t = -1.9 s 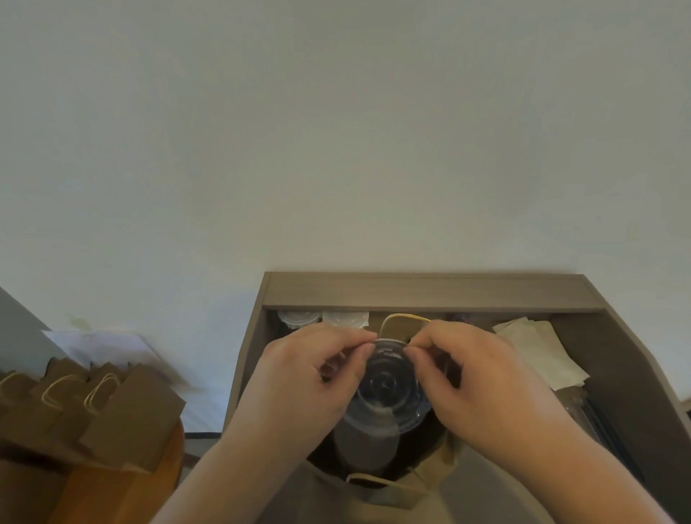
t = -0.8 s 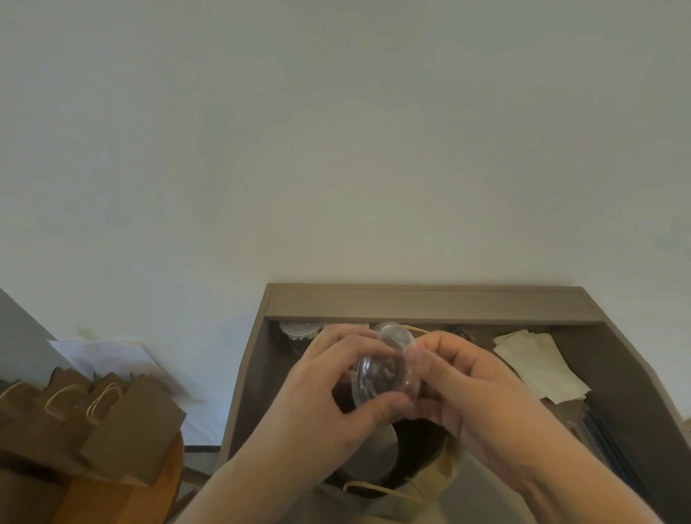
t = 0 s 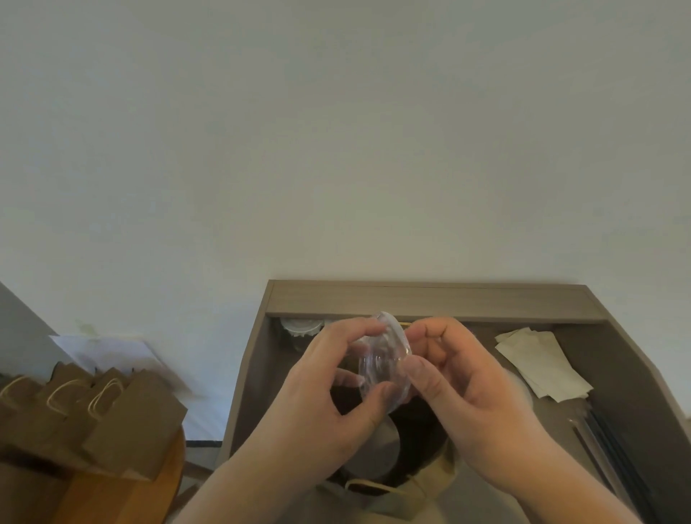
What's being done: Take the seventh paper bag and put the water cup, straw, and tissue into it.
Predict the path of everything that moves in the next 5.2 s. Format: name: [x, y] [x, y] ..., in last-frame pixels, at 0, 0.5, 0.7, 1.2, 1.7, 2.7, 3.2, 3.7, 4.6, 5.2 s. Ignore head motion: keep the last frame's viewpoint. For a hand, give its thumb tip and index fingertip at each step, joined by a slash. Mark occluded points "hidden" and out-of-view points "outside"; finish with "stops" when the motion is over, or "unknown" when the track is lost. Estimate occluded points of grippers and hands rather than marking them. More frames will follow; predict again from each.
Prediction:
clear plastic cup lid: [385, 360] [390, 356] [392, 358] [393, 362] [389, 368] [393, 367] [395, 366] [401, 368] [399, 363] [395, 378]
left hand: [396, 389]/[389, 327] [396, 391]/[395, 325] [396, 389]/[397, 326] [403, 389]/[401, 334] [413, 393]/[406, 338] [393, 367]/[400, 369] [397, 362]/[396, 369] [399, 375]/[404, 379] stops
right hand: [405, 369]/[396, 345] [390, 373]/[398, 373] [393, 376]/[394, 369] [403, 379]/[398, 389] [400, 381]/[404, 408] [402, 371]/[400, 388] [405, 375]/[402, 392] [393, 414]/[408, 409] [398, 402]/[417, 414] [406, 406]/[409, 405]

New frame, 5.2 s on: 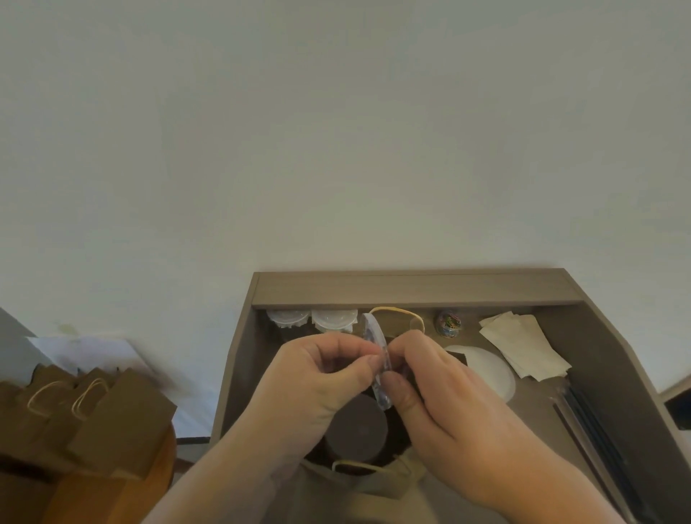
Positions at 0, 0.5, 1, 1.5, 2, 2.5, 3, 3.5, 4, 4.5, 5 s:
clear plastic cup lid: [378, 360] [373, 351] [382, 365] [375, 355] [369, 346] [364, 337] [356, 326] [362, 343] [365, 373] stops
left hand: [377, 358]/[388, 359] [387, 363]/[387, 367] [384, 364]/[393, 370] [379, 369]/[386, 368] [377, 362]/[383, 366] [375, 357]/[382, 360] [371, 356]/[379, 355] [361, 349]/[362, 343] [364, 341]/[366, 319] stops
right hand: [389, 385]/[392, 385] [381, 394]/[386, 396] [388, 393]/[399, 397] [391, 395]/[393, 396] [381, 388]/[385, 391] [381, 376]/[385, 384] [373, 370]/[374, 371] [392, 360]/[387, 367] [407, 341]/[401, 385] [406, 346]/[395, 385] [410, 354]/[402, 393]

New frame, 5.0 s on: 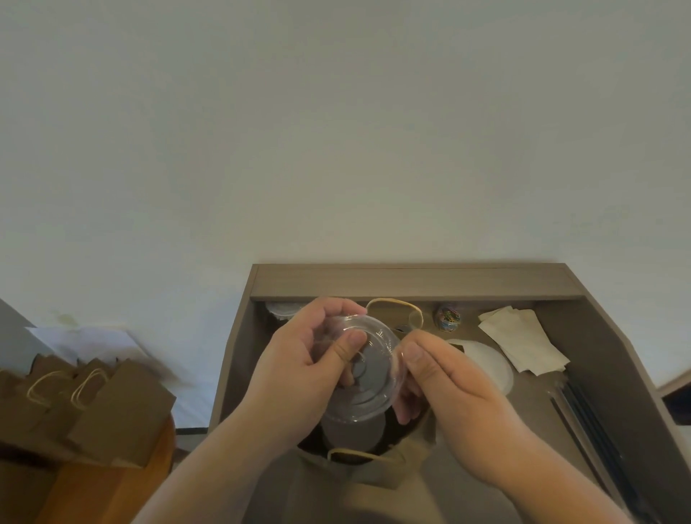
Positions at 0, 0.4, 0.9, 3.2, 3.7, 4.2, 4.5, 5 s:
clear plastic cup lid: [361, 367] [353, 367] [362, 354] hidden hidden hidden [334, 429] [349, 420]
brown paper bag with handles: [373, 447] [373, 447] [373, 447] [394, 439] [400, 442] [394, 422] [383, 420] [375, 401]
left hand: [358, 333]/[363, 315] [356, 336]/[361, 314] [353, 323]/[354, 308] [330, 408]/[347, 400] [338, 412]/[352, 406] [327, 398]/[342, 393] [319, 383]/[333, 380] [418, 353]/[435, 336]
right hand: [408, 347]/[400, 386] [393, 375]/[387, 385] [350, 406]/[364, 294] unknown

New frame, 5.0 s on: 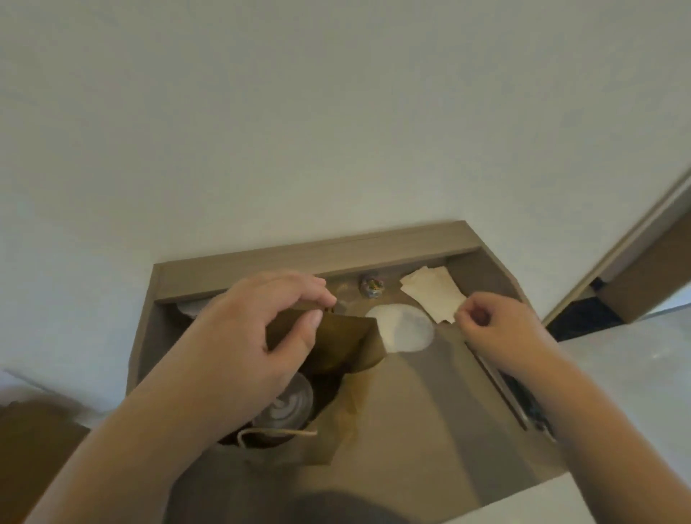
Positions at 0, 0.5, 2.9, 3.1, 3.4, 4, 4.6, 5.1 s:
white folded tissue: [435, 294] [435, 294] [433, 281] [429, 279] [450, 273] [442, 311] [435, 315] [436, 315]
white folded tissue: hidden hidden hidden hidden [448, 296] [431, 308] [438, 320] [438, 320]
wrapped dark straw: [502, 391] [492, 369] hidden hidden hidden hidden hidden hidden
left hand: [315, 322]/[333, 302] [359, 335]/[396, 312] unknown
right hand: [452, 311]/[454, 323] [495, 373]/[494, 366] [440, 293]/[434, 301] [445, 287]/[440, 294] [461, 279]/[455, 278] [434, 329]/[429, 329] [448, 316]/[454, 302] [450, 318]/[452, 299]

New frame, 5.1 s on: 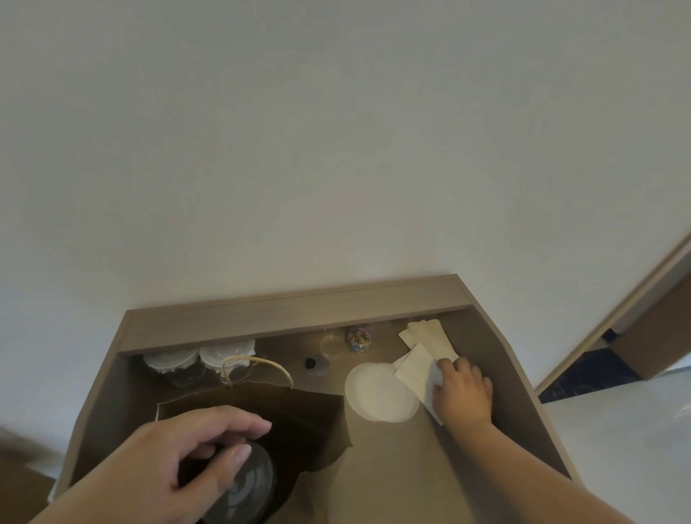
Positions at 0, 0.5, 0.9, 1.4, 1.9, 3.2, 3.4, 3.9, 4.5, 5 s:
brown paper bag with handles: [270, 454] [270, 454] [270, 454] [270, 454] [270, 454] [239, 472] [245, 470] [226, 489] [214, 489] [232, 481]
white folded tissue: [423, 377] [427, 375] [447, 368] [402, 316] [203, 379] [246, 408] [248, 461] [268, 412] [261, 454] [261, 454]
left hand: [254, 445]/[283, 402] [251, 447]/[280, 404] [241, 449]/[273, 413] [249, 413]/[271, 383] [155, 363]/[191, 348] [239, 497]/[231, 500] [234, 518]/[253, 523] [213, 467]/[242, 464] outside/[126, 494] outside/[148, 451]
right hand: [438, 382]/[442, 359] [441, 379]/[445, 378] [458, 363]/[456, 362] [415, 297]/[409, 294] [182, 374]/[228, 310] [234, 429]/[234, 414] [234, 481]/[232, 467] [267, 414]/[279, 403] outside/[332, 440] [304, 504]/[326, 412]

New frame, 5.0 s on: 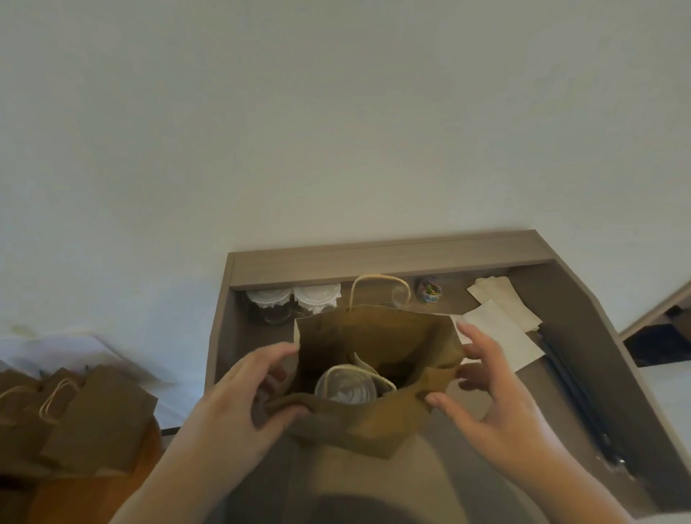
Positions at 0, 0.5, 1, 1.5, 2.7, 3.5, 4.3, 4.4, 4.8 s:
brown paper bag with handles: [367, 384] [361, 383] [370, 382] [365, 381] [369, 387] [386, 393] [362, 381] [359, 379] [355, 378]
left hand: [304, 417]/[298, 354] [303, 409]/[298, 406] [332, 412]/[325, 399] [322, 416]/[314, 410] [327, 437]/[318, 437] [326, 477]/[293, 480] [335, 450]/[314, 456] stops
right hand: [430, 406]/[447, 333] [432, 386]/[438, 386] [406, 391]/[439, 341] [423, 387]/[422, 384] [413, 444]/[414, 434] [471, 393]/[427, 366] [440, 382]/[444, 373] [438, 382]/[443, 375] [440, 380]/[451, 375]

